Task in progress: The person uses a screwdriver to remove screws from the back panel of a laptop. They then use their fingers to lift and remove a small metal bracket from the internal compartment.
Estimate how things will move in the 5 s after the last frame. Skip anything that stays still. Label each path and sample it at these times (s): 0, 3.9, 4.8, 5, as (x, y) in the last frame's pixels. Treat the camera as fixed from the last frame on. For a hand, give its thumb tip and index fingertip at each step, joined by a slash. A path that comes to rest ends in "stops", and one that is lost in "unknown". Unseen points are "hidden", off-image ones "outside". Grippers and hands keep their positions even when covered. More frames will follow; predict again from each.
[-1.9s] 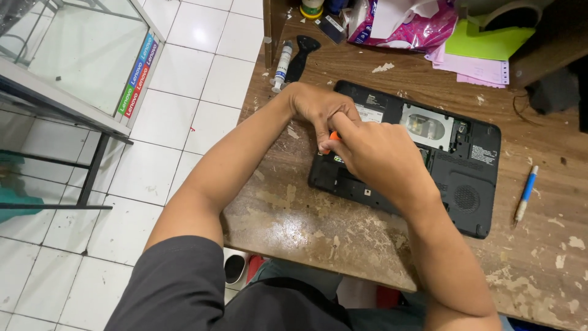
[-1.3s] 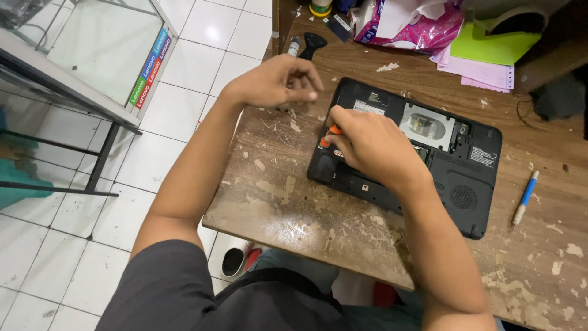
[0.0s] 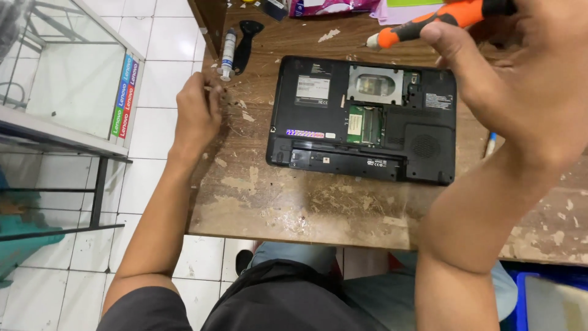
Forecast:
orange and black screwdriver: (435, 20) hidden (502, 72) (527, 86)
left hand: (221, 87)/(222, 90) (376, 112)/(381, 105) (377, 120)/(381, 118) (380, 126)/(384, 123)

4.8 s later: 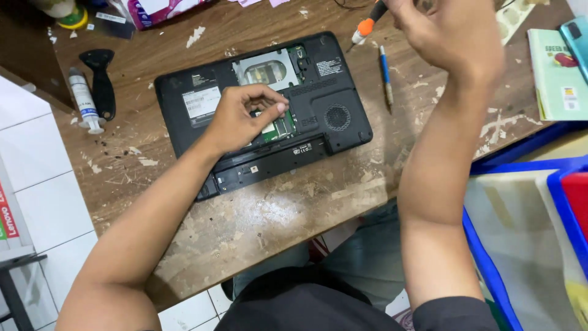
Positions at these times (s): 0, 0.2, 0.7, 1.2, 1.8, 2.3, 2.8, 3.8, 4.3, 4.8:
orange and black screwdriver: (373, 18) (399, 26) (390, 42) (384, 47) (379, 51) (377, 58) (376, 57) (382, 53) (370, 58) (378, 57)
left hand: (285, 109)/(287, 105) (290, 114)/(293, 109) (295, 121)/(296, 118) (295, 122)/(297, 119) (296, 120)/(297, 118) (296, 121)/(299, 118) (298, 117)/(301, 114) (373, 74)/(379, 68) (371, 83)/(370, 80) (377, 81)/(360, 78)
right hand: outside outside (381, 31)/(400, 4) (377, 36)/(386, 13) (368, 44)/(377, 25) (370, 49)/(366, 37) (374, 63)/(363, 60) (386, 49)/(377, 39) (373, 60)/(371, 48) (359, 62)/(398, 52)

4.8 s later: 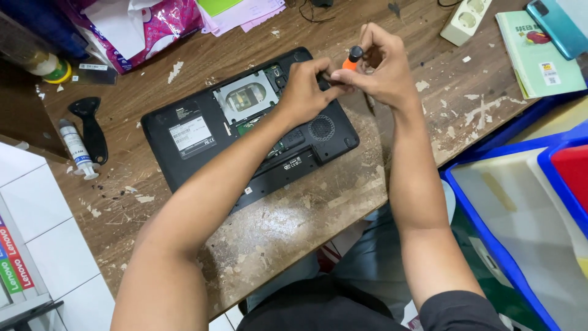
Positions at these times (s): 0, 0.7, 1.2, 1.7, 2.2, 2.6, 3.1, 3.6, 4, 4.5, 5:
left hand: (353, 88)/(336, 88) (352, 87)/(337, 81) (341, 88)/(351, 81) (342, 84)/(346, 78) (350, 88)/(338, 87) (344, 87)/(350, 72) (340, 81)/(337, 83) (349, 86)/(331, 84) (342, 86)/(342, 91) (341, 82)/(339, 87) (348, 90)/(344, 88)
right hand: (332, 73)/(367, 59) (335, 73)/(362, 55) (343, 67)/(356, 60) (348, 64)/(340, 51) (328, 72)/(364, 59) (338, 65)/(341, 55) (345, 61)/(342, 43) (323, 73)/(362, 60) (340, 64)/(344, 56) (347, 63)/(343, 40) (323, 71)/(354, 66)

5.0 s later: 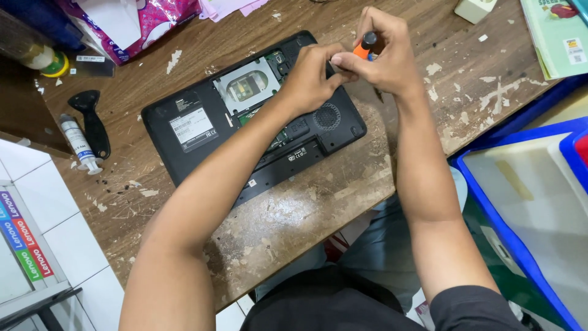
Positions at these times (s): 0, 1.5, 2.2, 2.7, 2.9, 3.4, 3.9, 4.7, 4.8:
orange and black screwdriver: (359, 54) (369, 38) (353, 50) (348, 57) (347, 56) (356, 50) (375, 30) (387, 25) (390, 29)
black laptop: (254, 119) (254, 119) (254, 119) (254, 119) (254, 119) (254, 119) (254, 119) (267, 130) (267, 131)
left hand: (355, 76)/(352, 73) (324, 65)/(338, 55) (329, 70)/(337, 63) (329, 71)/(336, 66) (329, 72)/(336, 66) (329, 73)/(336, 66) (289, 36)/(307, 13) (311, 59)/(307, 41) (312, 60)/(305, 57)
right hand: (329, 55)/(363, 49) (359, 30)/(371, 23) (338, 52)/(353, 40) (338, 60)/(339, 51) (335, 62)/(338, 48) (334, 54)/(362, 42) (379, 6)/(391, 11) outside outside/(422, 5)

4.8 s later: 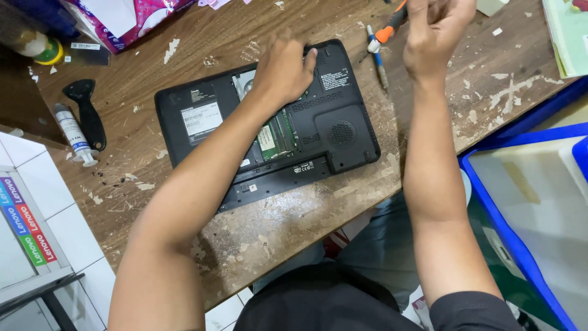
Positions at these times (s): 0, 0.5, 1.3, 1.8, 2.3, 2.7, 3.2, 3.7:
orange and black screwdriver: (397, 20) (409, 27) (400, 37) (401, 41) (396, 52) (400, 61) (405, 54) (401, 51)
black laptop: (266, 124) (286, 152) stops
left hand: (315, 51)/(307, 48) (349, 88)/(348, 92) (363, 90)/(373, 79) (365, 95)/(377, 87) (365, 95)/(374, 87) (398, 93)/(389, 73) (390, 74)/(393, 78) (390, 75)/(385, 67)
right hand: outside outside/(421, 2) (384, 28)/(393, 19) (380, 30)/(390, 21) (373, 46)/(392, 40) (367, 49)/(412, 55) (407, 47)/(398, 41) (373, 58)/(390, 51)

